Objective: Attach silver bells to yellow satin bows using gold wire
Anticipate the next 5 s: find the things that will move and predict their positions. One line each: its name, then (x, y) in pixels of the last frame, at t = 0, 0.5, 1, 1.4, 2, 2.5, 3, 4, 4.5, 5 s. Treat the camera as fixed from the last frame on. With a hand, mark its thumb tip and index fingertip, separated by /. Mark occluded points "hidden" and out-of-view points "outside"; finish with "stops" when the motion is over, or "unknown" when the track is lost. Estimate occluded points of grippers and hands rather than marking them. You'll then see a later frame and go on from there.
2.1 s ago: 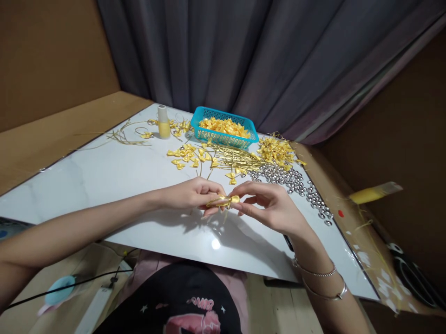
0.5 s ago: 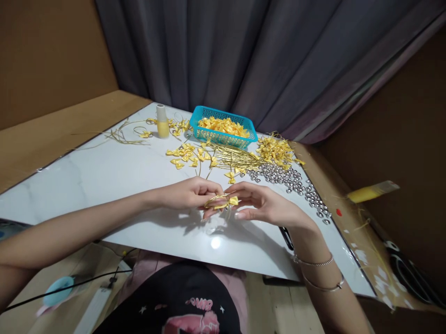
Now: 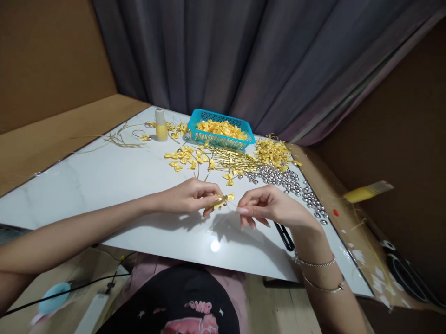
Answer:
yellow satin bow with gold wire loop and bell: (222, 200) (222, 205) (220, 210) (220, 209) (223, 217) (226, 229) (224, 230) (225, 232) (226, 232) (232, 228)
left hand: (222, 200)/(220, 209) (223, 205)/(217, 216) (220, 206)/(217, 215) (221, 214)/(213, 219) (221, 218)/(215, 225) (226, 229)/(214, 235) (225, 229)/(215, 237) (227, 225)/(214, 242) (218, 251)/(220, 241) (225, 230)/(224, 237)
right hand: (236, 210)/(239, 215) (230, 213)/(234, 218) (221, 200)/(226, 210) (230, 200)/(230, 214) (305, 180)/(293, 196) (242, 202)/(237, 205) (246, 201)/(238, 208) (229, 226)/(228, 230) (231, 227)/(230, 229) (238, 227)/(235, 228)

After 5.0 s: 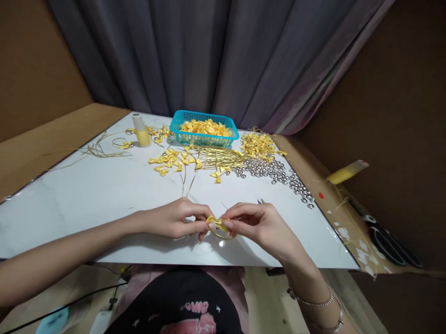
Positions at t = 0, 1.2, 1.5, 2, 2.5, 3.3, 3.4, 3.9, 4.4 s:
left hand: (211, 227)/(211, 234) (217, 233)/(208, 242) (218, 232)/(206, 243) (218, 229)/(206, 237) (217, 227)/(209, 240) (214, 225)/(210, 236) (213, 223)/(210, 236) (211, 232)/(212, 237) (216, 228)/(213, 238)
right hand: (221, 223)/(220, 224) (220, 228)/(218, 229) (220, 229)/(217, 229) (225, 218)/(222, 220) (223, 225)/(210, 231) (223, 225)/(209, 229) (223, 225)/(209, 229) (223, 224)/(211, 228) (223, 221)/(212, 227)

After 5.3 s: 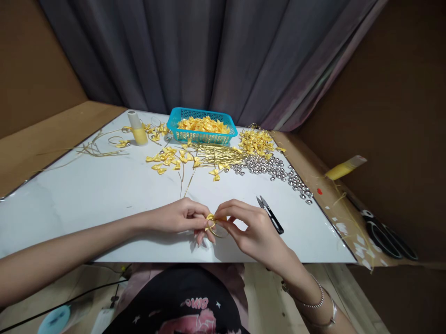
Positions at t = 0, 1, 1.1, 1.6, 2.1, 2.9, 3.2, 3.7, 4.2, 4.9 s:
right hand: (223, 219)/(213, 224) (222, 219)/(210, 224) (221, 220)/(210, 224) (222, 221)/(213, 213) (214, 221)/(217, 216) (221, 225)/(223, 217) (233, 215)/(232, 206) (271, 228)/(268, 232) (222, 230)/(217, 238) (226, 235)/(213, 231)

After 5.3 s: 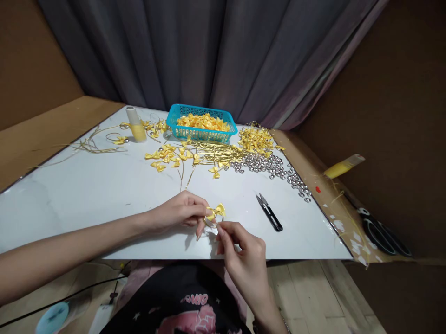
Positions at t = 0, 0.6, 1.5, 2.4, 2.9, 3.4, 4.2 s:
yellow satin bow with gold wire loop and bell: (215, 213) (217, 209) (216, 211) (216, 215) (215, 221) (214, 215) (204, 235)
left hand: (216, 212)/(210, 224) (214, 208)/(211, 220) (216, 213)/(211, 227) (214, 215)/(209, 227) (215, 221)/(205, 234) (212, 218)/(197, 228) (201, 237)/(195, 243)
right hand: (223, 229)/(212, 232) (222, 225)/(213, 226) (221, 223)/(212, 222) (226, 232)/(215, 236) (221, 231)/(212, 236) (234, 236)/(236, 232) (197, 236)/(217, 238)

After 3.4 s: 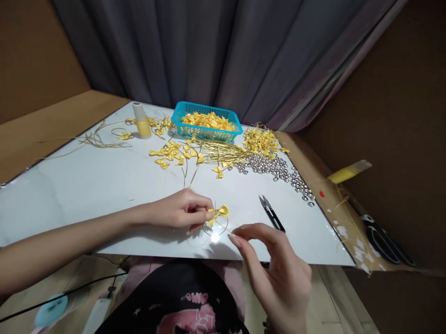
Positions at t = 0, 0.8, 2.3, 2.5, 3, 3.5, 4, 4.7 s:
yellow satin bow with gold wire loop and bell: (218, 216) (208, 236) (214, 240) (213, 241) (211, 243) (217, 231) (217, 231) (216, 239)
left hand: (216, 218)/(201, 229) (204, 237)/(198, 243) (215, 241)/(201, 245) (215, 242)/(201, 245) (206, 245)/(199, 250) (203, 226)/(199, 241) (217, 234)/(203, 244) (214, 235)/(201, 251)
right hand: (239, 238)/(242, 234) (202, 236)/(221, 239) (221, 244)/(227, 237) (220, 250)/(220, 249) (220, 250)/(216, 253) (222, 235)/(221, 244) (229, 238)/(219, 243) (219, 239)/(223, 228)

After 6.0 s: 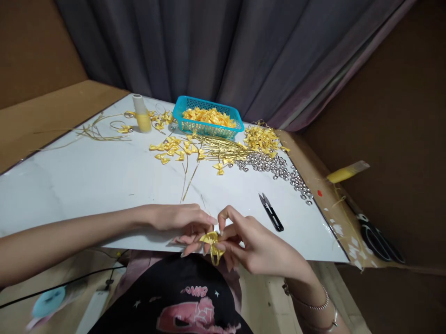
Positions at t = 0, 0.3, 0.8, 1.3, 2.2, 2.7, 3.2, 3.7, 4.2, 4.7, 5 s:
yellow satin bow with gold wire loop and bell: (213, 244) (214, 240) (220, 222) (217, 225) (217, 228) (215, 230) (216, 221) (221, 222) (222, 224) (221, 224) (217, 218)
left hand: (218, 224)/(200, 252) (217, 237)/(206, 255) (216, 219)/(207, 235) (213, 223)/(206, 242) (214, 224)/(213, 241) (213, 227)/(211, 246) (215, 210)/(202, 238) (222, 223)/(216, 235) (223, 222)/(217, 238) (222, 222)/(215, 238) (215, 210)/(214, 234)
right hand: (223, 248)/(221, 234) (226, 245)/(220, 230) (223, 232)/(230, 224) (228, 230)/(224, 231) (228, 229)/(223, 225) (223, 235)/(225, 232) (229, 226)/(220, 228) (235, 223)/(225, 219) (231, 225)/(227, 222) (231, 225)/(228, 219) (234, 220)/(227, 214)

